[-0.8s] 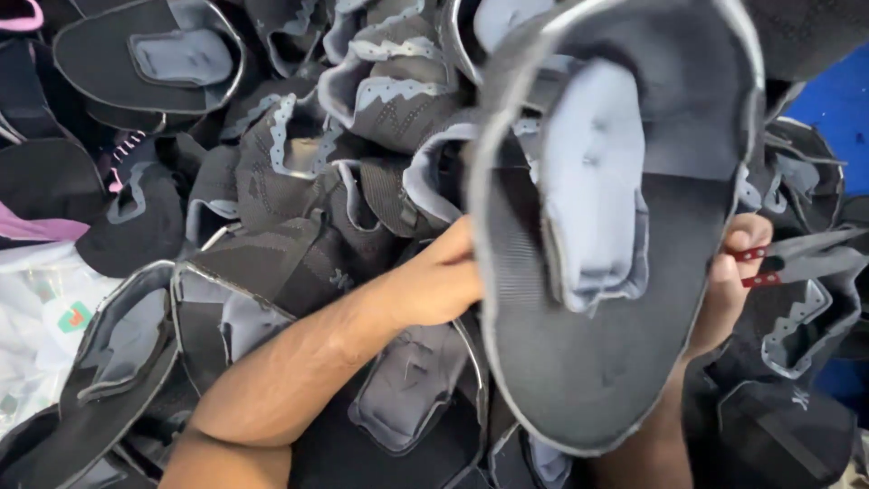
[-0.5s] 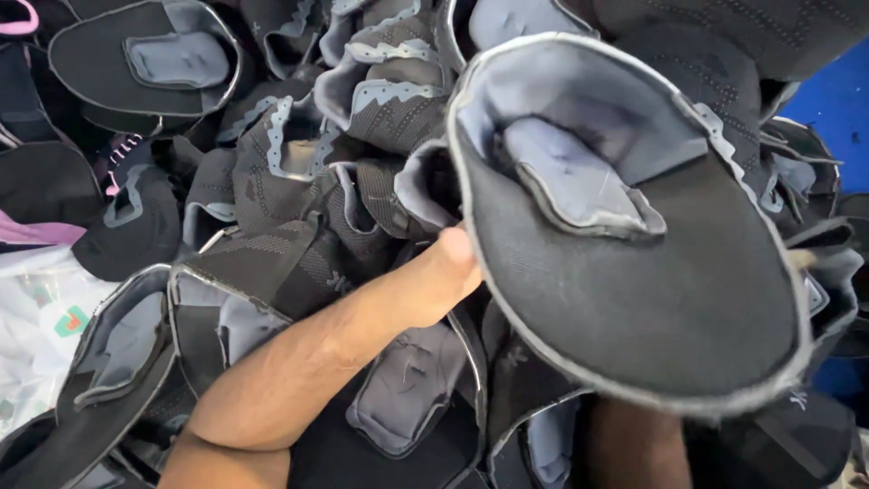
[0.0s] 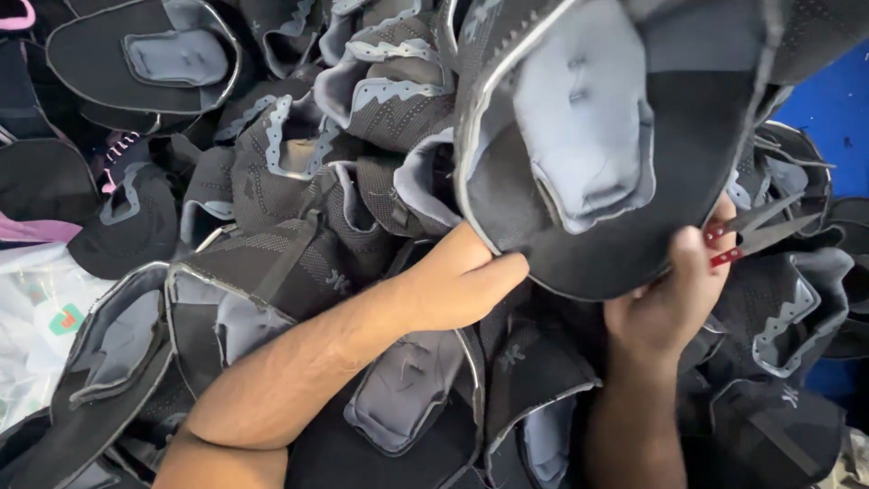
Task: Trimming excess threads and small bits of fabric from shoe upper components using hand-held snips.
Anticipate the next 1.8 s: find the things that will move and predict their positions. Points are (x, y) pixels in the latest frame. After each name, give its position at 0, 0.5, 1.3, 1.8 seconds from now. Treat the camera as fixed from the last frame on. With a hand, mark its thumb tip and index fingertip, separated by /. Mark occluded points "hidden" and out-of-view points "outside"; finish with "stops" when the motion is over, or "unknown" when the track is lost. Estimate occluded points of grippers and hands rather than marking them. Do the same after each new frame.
black shoe upper with grey tongue: (611, 136) (571, 123) (530, 127) (588, 136)
red-handled thread snips: (750, 231) (752, 337) (594, 250) (598, 257)
left hand: (525, 266)/(564, 208) (515, 207)/(514, 181) (498, 194)/(491, 149) (512, 218)/(517, 189)
right hand: (687, 234)/(686, 196) (757, 355)/(716, 274) (564, 249)/(603, 254) (575, 259)/(595, 272)

